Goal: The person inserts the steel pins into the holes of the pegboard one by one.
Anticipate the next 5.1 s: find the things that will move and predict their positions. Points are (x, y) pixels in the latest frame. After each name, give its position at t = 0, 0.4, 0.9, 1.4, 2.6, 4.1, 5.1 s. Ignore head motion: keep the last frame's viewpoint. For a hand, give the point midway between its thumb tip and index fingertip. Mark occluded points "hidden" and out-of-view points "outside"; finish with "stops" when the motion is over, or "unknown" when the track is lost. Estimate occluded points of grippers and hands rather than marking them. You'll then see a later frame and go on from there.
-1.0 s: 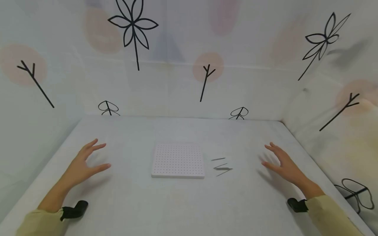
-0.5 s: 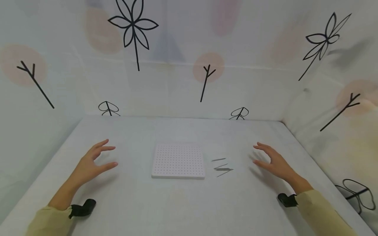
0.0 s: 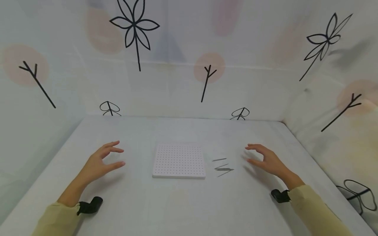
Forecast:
thin steel pin: (220, 159) (220, 159) (220, 159) (220, 159) (220, 159) (218, 160) (216, 153)
left hand: (128, 158) (134, 160) (143, 162) (148, 163) (160, 172) (161, 176) (161, 176)
right hand: (252, 155) (247, 156) (242, 156) (236, 157) (224, 159) (224, 160) (221, 154)

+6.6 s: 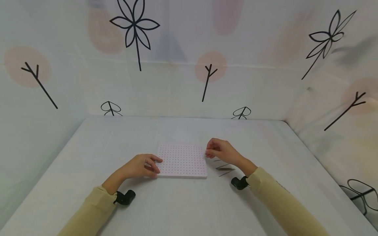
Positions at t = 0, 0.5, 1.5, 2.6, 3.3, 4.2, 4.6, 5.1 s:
thin steel pin: (206, 154) (200, 156) (190, 158) (184, 159) stops
right hand: (212, 152) (208, 153) (198, 155) (190, 159) (194, 159) (205, 159) (209, 159) (218, 161)

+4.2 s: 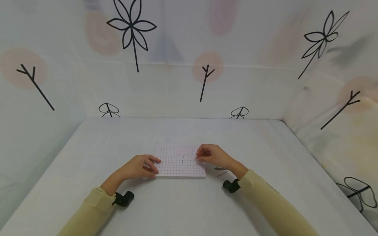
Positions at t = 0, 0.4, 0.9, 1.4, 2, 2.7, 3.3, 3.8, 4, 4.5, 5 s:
thin steel pin: (220, 166) (220, 166) (220, 166) (220, 166) (220, 166) (220, 166) (219, 164) (218, 162) (215, 160) (210, 156) (204, 156)
right hand: (203, 159) (207, 159) (216, 161) (223, 163) (226, 166) (225, 166) (226, 165) (224, 164) (223, 162) (217, 158) (210, 156)

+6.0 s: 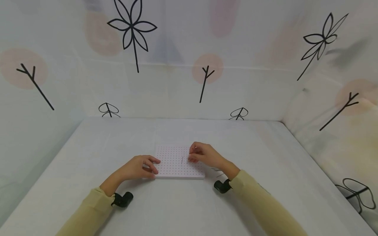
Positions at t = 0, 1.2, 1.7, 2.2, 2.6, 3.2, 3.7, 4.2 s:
right hand: (195, 156) (192, 161) (200, 160) (209, 160) (215, 161) (222, 161) stops

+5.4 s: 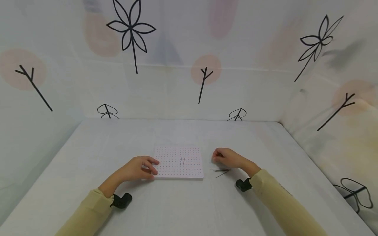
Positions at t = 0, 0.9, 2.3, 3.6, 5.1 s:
thin steel pin: (213, 159) (207, 156) (191, 160) (186, 161) (188, 161)
right hand: (219, 160) (212, 156) (197, 157) (192, 161) (209, 163)

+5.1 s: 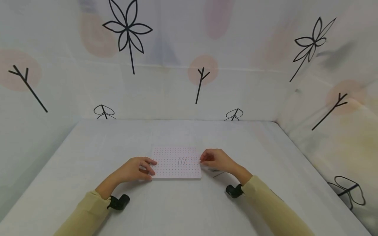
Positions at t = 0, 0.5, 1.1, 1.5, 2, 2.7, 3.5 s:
thin steel pin: hidden hidden (214, 169) (214, 169) (213, 169) (212, 165) (208, 162)
right hand: (207, 163) (213, 165) (219, 169) (220, 170) (219, 170) (219, 167) (214, 161)

